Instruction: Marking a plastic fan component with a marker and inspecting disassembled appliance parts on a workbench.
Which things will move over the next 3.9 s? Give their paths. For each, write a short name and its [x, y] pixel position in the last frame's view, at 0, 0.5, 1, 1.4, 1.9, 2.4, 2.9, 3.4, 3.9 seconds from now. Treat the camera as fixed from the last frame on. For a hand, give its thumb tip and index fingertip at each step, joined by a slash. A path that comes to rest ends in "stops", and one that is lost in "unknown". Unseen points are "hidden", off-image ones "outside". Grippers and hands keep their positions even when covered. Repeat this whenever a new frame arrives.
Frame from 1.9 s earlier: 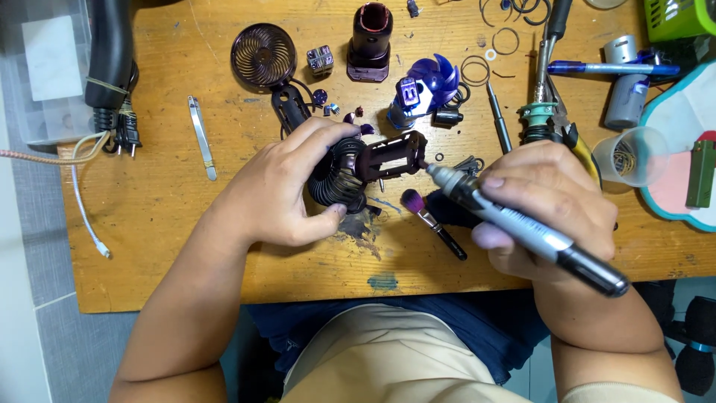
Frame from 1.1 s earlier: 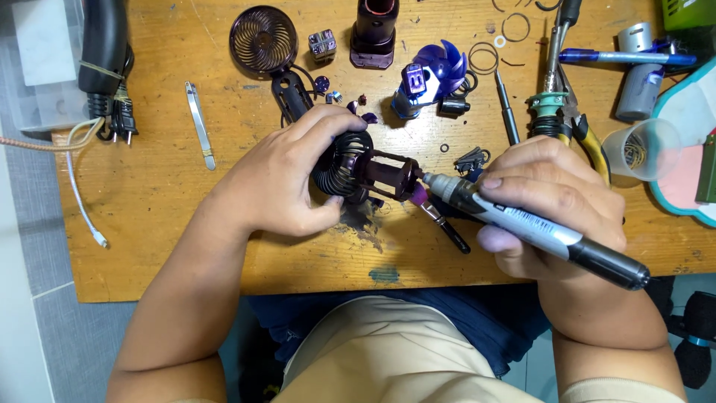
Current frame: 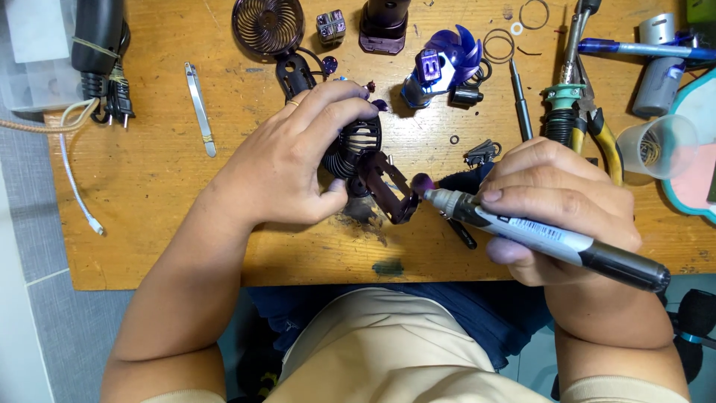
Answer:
black and grey marker: [544, 238] [531, 242] [525, 242] [527, 239] [513, 228] [509, 230] [519, 221] [500, 227] [516, 214]
dark purple fan housing with straight radial grille: [360, 159] [359, 156] [356, 148] [352, 140] [346, 134] [341, 128] [338, 127] [337, 129] [342, 140]
left hand: [337, 182]/[370, 110] [336, 175]/[375, 112] [330, 170]/[365, 100] [331, 173]/[357, 95] [330, 171]/[358, 98] [325, 167]/[355, 93] [326, 168]/[351, 86] [331, 173]/[349, 83] [344, 188]/[341, 90]
right hand: [492, 250]/[485, 201] [481, 254]/[472, 209] [474, 248]/[471, 201] [472, 239]/[480, 195] [465, 227]/[471, 187] [460, 228]/[461, 192] [471, 219]/[477, 175] [451, 225]/[462, 191] [464, 210]/[490, 169]

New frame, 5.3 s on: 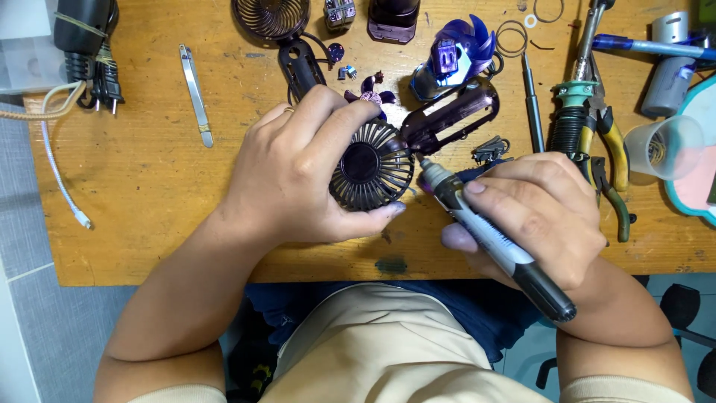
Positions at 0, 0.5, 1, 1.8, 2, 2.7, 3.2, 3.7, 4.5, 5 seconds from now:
black and grey marker: [493, 237] [505, 231] [522, 223] [532, 224] [524, 227] [588, 208] [590, 206] [562, 209] [556, 209] [567, 199]
left hand: [396, 206]/[373, 106] [408, 206]/[373, 104] [413, 204]/[377, 105] [407, 203]/[377, 111] [408, 203]/[373, 113] [397, 203]/[368, 115] [396, 192]/[376, 120] [398, 185]/[379, 121] [400, 194]/[377, 113] [404, 193]/[381, 118]
right hand: [445, 239]/[472, 192] [455, 233]/[480, 192] [471, 215]/[498, 178] [479, 212]/[508, 179] [470, 228]/[498, 184] [534, 190]/[556, 151] [535, 191]/[559, 149] [510, 202]/[528, 156] [503, 199]/[518, 159] [517, 182]/[535, 147]

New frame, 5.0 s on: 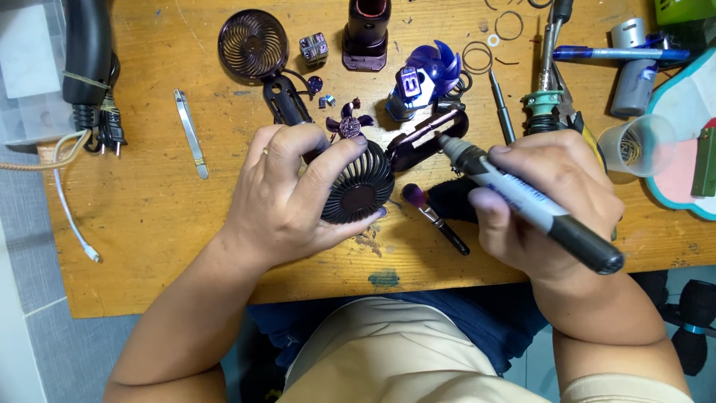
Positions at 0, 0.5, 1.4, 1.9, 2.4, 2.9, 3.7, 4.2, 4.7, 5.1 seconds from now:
black and grey marker: [526, 203] [487, 223] [480, 227] [492, 215] [501, 211] [497, 213] [510, 208] [543, 184] [498, 218] [554, 183]
left hand: [385, 207]/[353, 141] [393, 220]/[354, 133] [398, 219]/[353, 131] [398, 219]/[355, 134] [395, 214]/[361, 139] [387, 189]/[373, 148] [365, 176]/[385, 163] [368, 187]/[373, 160] [377, 187]/[371, 157] [375, 186]/[366, 156]
right hand: [479, 190]/[493, 156] [440, 225]/[451, 180] [431, 233]/[450, 182] [444, 213]/[463, 177] [451, 206]/[468, 168] [444, 209]/[460, 171] [459, 198]/[477, 159] [492, 168]/[508, 137] [449, 219]/[462, 174] [505, 166]/[522, 131]

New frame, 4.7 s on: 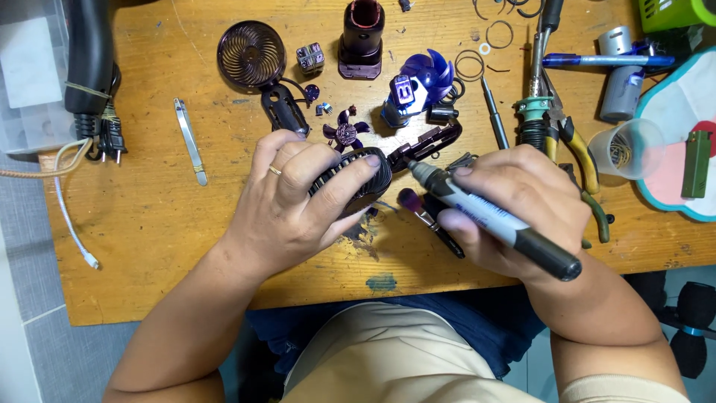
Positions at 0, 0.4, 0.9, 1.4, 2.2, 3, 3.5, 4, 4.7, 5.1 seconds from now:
black and grey marker: [491, 219] [545, 184] [559, 171] [544, 176] [552, 196] [568, 194] [565, 179] [539, 194] [534, 189] [495, 209]
dark purple fan housing with straight radial grille: [364, 176] [360, 176] [357, 173] [357, 174] [341, 141] [354, 151] [362, 162] stops
left hand: [374, 191]/[368, 161] [373, 190]/[363, 161] [374, 193]/[351, 150] [370, 196]/[349, 151] [357, 189]/[325, 111] [347, 175]/[340, 132] [352, 180]/[359, 151] [352, 180]/[362, 152] stops
right hand: [444, 221]/[457, 177] [497, 168]/[513, 135] [512, 156]/[530, 119] [498, 167]/[510, 132] [509, 191]/[519, 145] [529, 187]/[542, 145] [520, 164]/[535, 127] [492, 182]/[503, 147] [487, 180]/[501, 141] [452, 210]/[466, 162]

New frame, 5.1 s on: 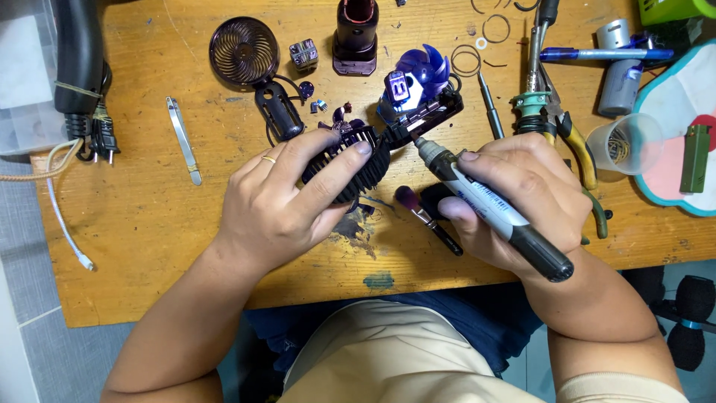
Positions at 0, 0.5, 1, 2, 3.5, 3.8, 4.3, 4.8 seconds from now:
black and grey marker: [492, 207] [481, 212] [539, 181] [599, 149] [575, 134] [556, 154] [556, 155] [542, 141]
dark purple fan housing with straight radial grille: [360, 161] [363, 163] [355, 161] [354, 156] [258, 196] [262, 203] [261, 213] [255, 207]
left hand: [352, 179]/[362, 149] [354, 187]/[375, 156] [350, 178]/[358, 145] [347, 182]/[327, 131] [258, 185]/[274, 161] [265, 192]/[267, 152] [267, 177]/[224, 141] [275, 36]/[245, 27]
right hand: [449, 208]/[463, 160] [434, 211]/[452, 169] [491, 170]/[512, 130] [556, 137]/[562, 102] [597, 175]/[592, 115] [538, 167]/[541, 114] [520, 161]/[522, 108] [506, 146]/[507, 101]

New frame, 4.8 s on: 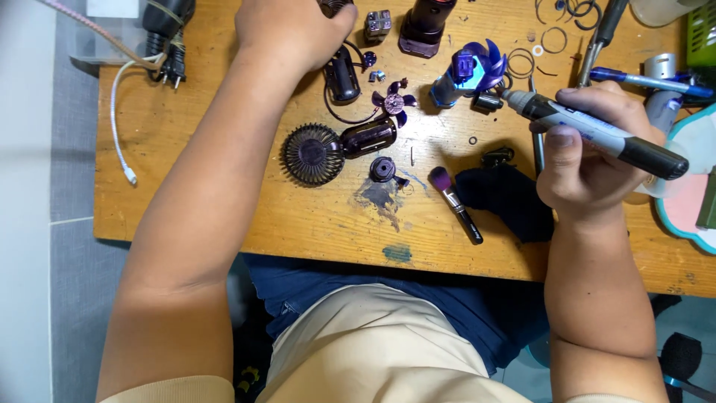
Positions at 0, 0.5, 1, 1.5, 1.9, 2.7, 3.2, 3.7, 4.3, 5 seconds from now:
black and grey marker: [593, 132] [583, 136] [569, 132] [532, 137] [524, 134] [581, 114] [573, 117] [579, 127] [592, 143] [581, 168]
dark purple fan housing with spiral grille: [333, 22] [332, 10] [456, 102] [446, 132] [450, 137] [487, 121] [478, 120] [462, 110] [455, 101] [453, 99]
left hand: [352, 4]/outside [351, 29]/outside [460, 164]/[476, 34] [450, 181]/[450, 74] [447, 185]/[453, 83] [442, 177]/[451, 169] [438, 172]/[442, 166] [435, 157]/[438, 153] [430, 149]/[435, 143] [429, 146]/[436, 142]
right hand: [560, 130]/[565, 94] [549, 133]/[553, 96] [516, 162]/[560, 137] [468, 176]/[513, 134] [459, 189]/[509, 120] [496, 172]/[574, 107] [485, 173]/[562, 113] [519, 137]/[564, 118] [552, 140]/[567, 124] [543, 163]/[566, 121]

